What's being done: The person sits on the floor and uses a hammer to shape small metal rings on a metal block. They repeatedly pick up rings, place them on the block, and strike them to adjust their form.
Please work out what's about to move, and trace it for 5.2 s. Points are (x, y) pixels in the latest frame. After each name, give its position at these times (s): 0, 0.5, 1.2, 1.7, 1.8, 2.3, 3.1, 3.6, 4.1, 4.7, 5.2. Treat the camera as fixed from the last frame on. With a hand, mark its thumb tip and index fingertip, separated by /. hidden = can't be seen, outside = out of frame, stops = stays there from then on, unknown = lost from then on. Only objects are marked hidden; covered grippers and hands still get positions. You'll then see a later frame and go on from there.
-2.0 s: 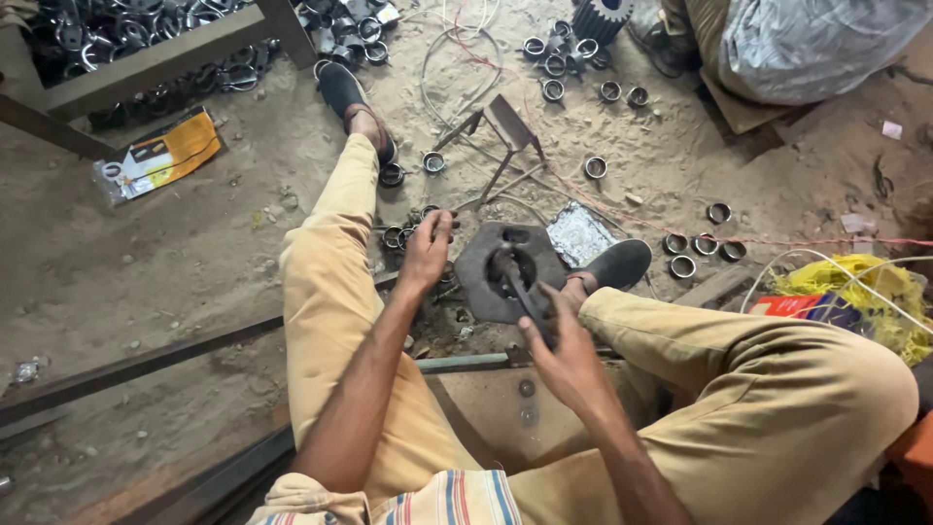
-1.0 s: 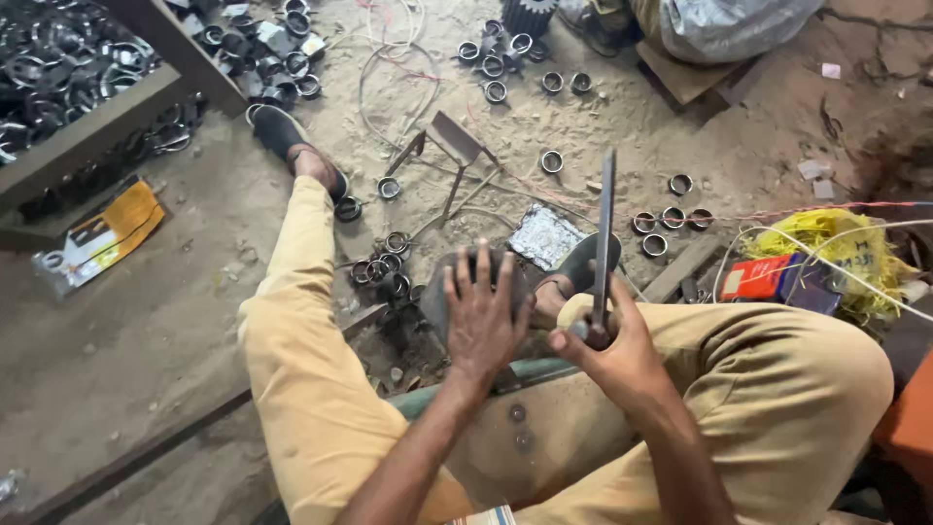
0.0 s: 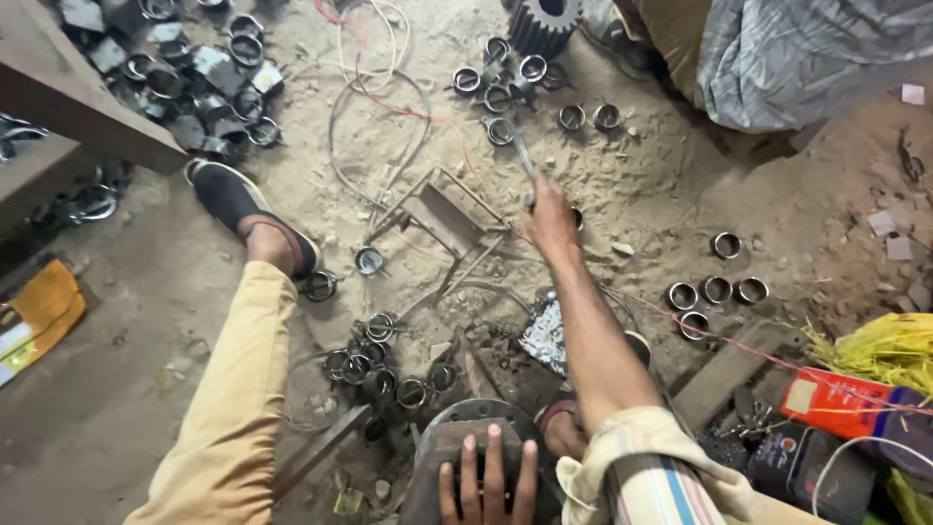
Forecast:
small ball-peen hammer: (529, 168) (532, 181) (573, 136) (579, 161) (569, 147) (568, 130) (575, 399) outside outside outside outside
metal ring with cross pin: (500, 131) (511, 129) (536, 104) (544, 86) (543, 84) (547, 56) (488, 278) (449, 436) (384, 408) (412, 452) (402, 440)
left hand: (538, 471)/(529, 435) (530, 460)/(531, 440) (555, 508)/(537, 437) (554, 487)/(537, 437) (548, 482)/(536, 449) (553, 480)/(541, 442) (404, 513)/(373, 453) (400, 502)/(435, 449) (340, 474)/(355, 437) outside/(384, 484) outside/(373, 470)
right hand: (529, 202)/(535, 170) (530, 200)/(536, 180) (567, 176)/(572, 155) (576, 178)/(575, 184) (567, 166)/(566, 168) (577, 152)/(571, 139) (623, 428)/(605, 424) outside outside outside outside

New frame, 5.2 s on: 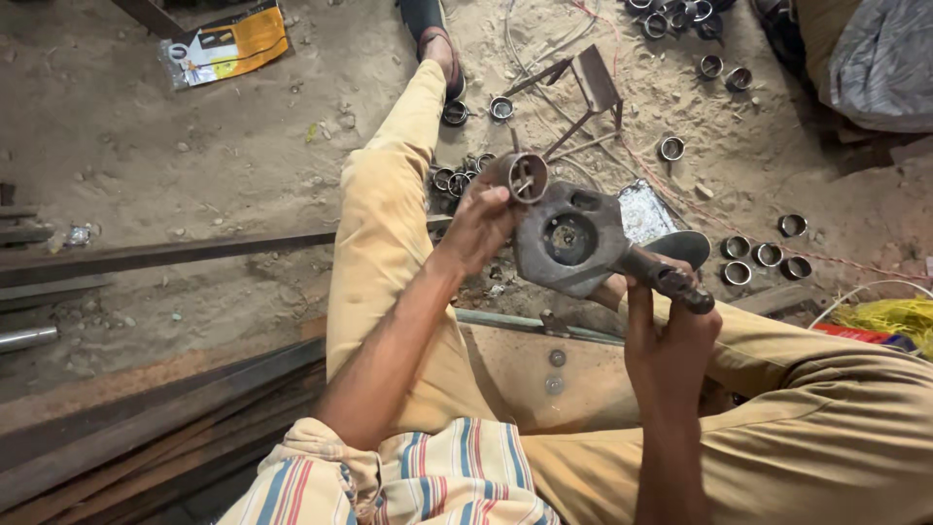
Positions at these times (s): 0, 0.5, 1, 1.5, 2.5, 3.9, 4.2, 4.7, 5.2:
small ball-peen hammer: (659, 280) (678, 253) (625, 221) (605, 214) (604, 209) (584, 210) (593, 207) (590, 203) (582, 205)
metal ring with cross pin: (525, 178) (517, 174) (530, 188) (534, 191) (534, 197) (545, 191) stops
left hand: (508, 192)/(523, 155) (510, 202)/(528, 147) (528, 217)/(543, 159) (534, 218)/(550, 173) (534, 235)/(553, 181) (537, 200)/(548, 170) (539, 208)/(551, 176) (532, 213)/(548, 171) (530, 219)/(549, 162)
right hand: (635, 273)/(644, 257) (655, 259)/(659, 250) (624, 261)/(637, 212) (608, 261)/(615, 212) (605, 259)/(618, 213) (592, 257)/(592, 211) (594, 259)/(602, 213) stops

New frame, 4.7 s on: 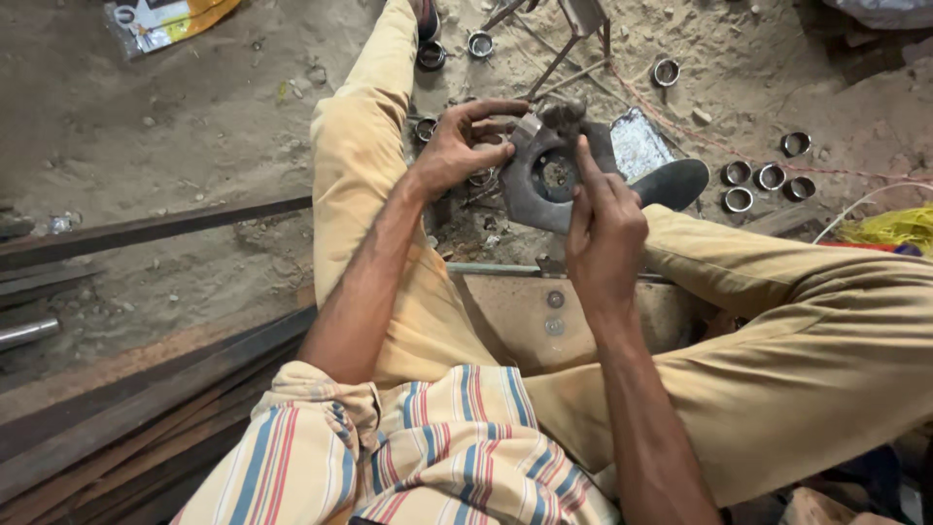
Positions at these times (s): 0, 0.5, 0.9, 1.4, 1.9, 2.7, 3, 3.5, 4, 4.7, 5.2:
small ball-peen hammer: (569, 131) (560, 134) (563, 134) (573, 138) (558, 133) (568, 141) (555, 145) (568, 138) (590, 130) (604, 133) (671, 143)
metal ring with cross pin: (523, 128) (524, 129) (524, 142) (524, 138) (521, 132) (514, 141) (514, 134) (523, 127) (524, 125) (523, 111) (539, 140)
left hand: (512, 153)/(525, 106) (510, 159)/(524, 95) (516, 147)/(522, 129) (505, 153)/(506, 144) (509, 136)/(515, 136) (500, 161)/(525, 109) (502, 153)/(526, 103) (505, 153)/(529, 102) (512, 151)/(526, 100) (510, 136)/(519, 82) (521, 170)/(533, 114)
right hand: (583, 189)/(586, 135) (578, 190)/(579, 132) (576, 188)/(577, 134) (580, 192)/(586, 135) (576, 192)/(574, 135) (575, 199)/(575, 144) (570, 200)/(571, 146) (577, 190)/(580, 139) (586, 196)/(593, 145) (607, 188)/(618, 134) (641, 199)/(662, 154)

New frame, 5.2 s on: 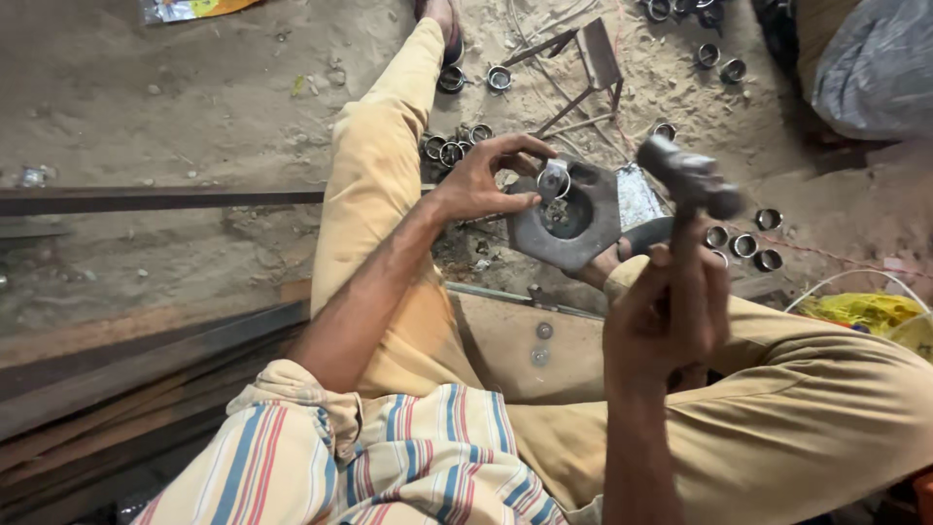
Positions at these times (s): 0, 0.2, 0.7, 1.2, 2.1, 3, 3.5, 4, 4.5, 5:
small ball-peen hammer: (688, 204) (593, 196) (618, 231) (646, 240) (753, 383) outside (777, 94) (622, 164) (588, 189) (586, 182)
metal ring with cross pin: (554, 179) (533, 186) (475, 135) (500, 190) (642, 449) outside (595, 30) (556, 28) (567, 19) (560, 23)
left hand: (533, 205)/(552, 154) (534, 211)/(554, 160) (455, 113)/(484, 107) (491, 146)/(508, 167) (665, 493)/(653, 389) outside (632, 34)/(605, 14) (587, 31)/(561, 12) (593, 22)/outside (589, 23)/outside
right hand: (652, 250)/(680, 213) (605, 242)/(606, 193) (612, 244)/(630, 212) (628, 241)/(638, 208) (757, 389)/(786, 335) outside (759, 118)/(777, 84) (625, 203)/(632, 155) (579, 234)/(601, 179) (586, 218)/(597, 169)

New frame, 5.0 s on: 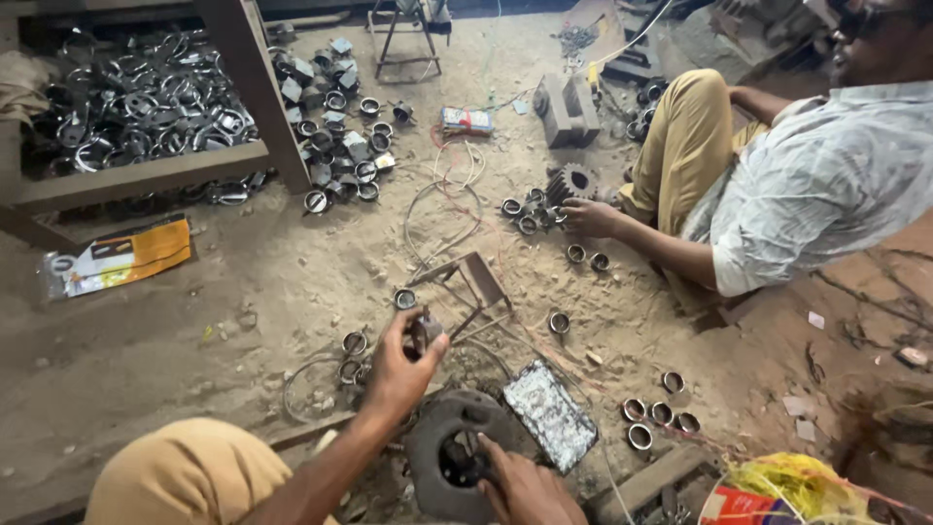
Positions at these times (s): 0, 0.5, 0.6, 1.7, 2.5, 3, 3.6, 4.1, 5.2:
small ball-peen hammer: (478, 449) (496, 468) (497, 469) (486, 475) (547, 502) stops
metal ring with cross pin: (423, 334) (422, 333) (423, 334) (419, 347) (372, 390) hidden hidden hidden hidden
metal ring with bluish plate: (404, 299) (404, 299) (404, 299) (404, 299) (404, 299) (404, 299) (404, 299) (404, 299) (403, 325)
left hand: (445, 336)/(424, 311) (444, 336)/(421, 312) (446, 340)/(426, 316) (444, 356)/(426, 345) (439, 363)/(436, 376) (399, 397)/(392, 402) (368, 403)/(356, 402) (366, 396)/(353, 388) (405, 341)/(405, 339)
right hand: (485, 487)/(488, 431) (526, 482)/(525, 448) (522, 482)/(522, 447) (494, 491)/(504, 430) (432, 458)/(446, 415) (446, 441)/(460, 401) (434, 448)/(448, 409) (437, 449)/(448, 408) (427, 466)/(441, 407)

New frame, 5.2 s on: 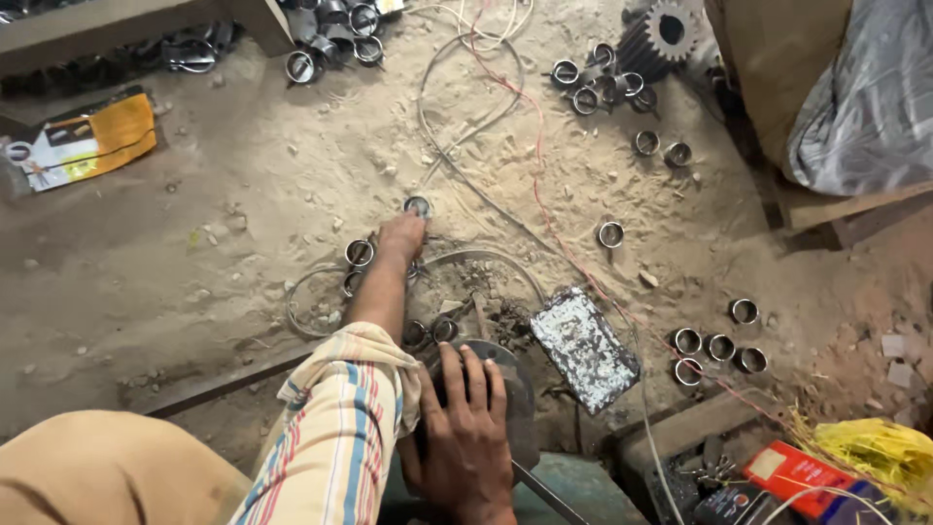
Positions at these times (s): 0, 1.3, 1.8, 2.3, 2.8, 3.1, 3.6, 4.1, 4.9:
small ball-peen hammer: (532, 484) (532, 484) (532, 484) (532, 484) (532, 484) (559, 474) (531, 476) (553, 524) (511, 409)
metal ring with bluish plate: (417, 209) (308, 22) hidden hidden hidden hidden hidden hidden hidden
metal ring with cross pin: (359, 252) (359, 252) (359, 252) (368, 234) (414, 259) (393, 303) (472, 433) (426, 338) (446, 335)
left hand: (415, 231)/(417, 228) (322, 44)/(316, 14) (421, 245)/(417, 253) (387, 245)/(368, 247) (424, 267)/(427, 262) (397, 272)/(410, 282) (475, 393)/(521, 361) (438, 310)/(435, 330) (451, 319)/(460, 314)
right hand: (401, 428)/(424, 359) (408, 410)/(429, 358) (410, 391)/(422, 335) (403, 395)/(426, 345) (418, 412)/(439, 362) (489, 407)/(522, 360) (511, 426)/(512, 417) (565, 498)/(581, 475) (536, 436)/(546, 423)

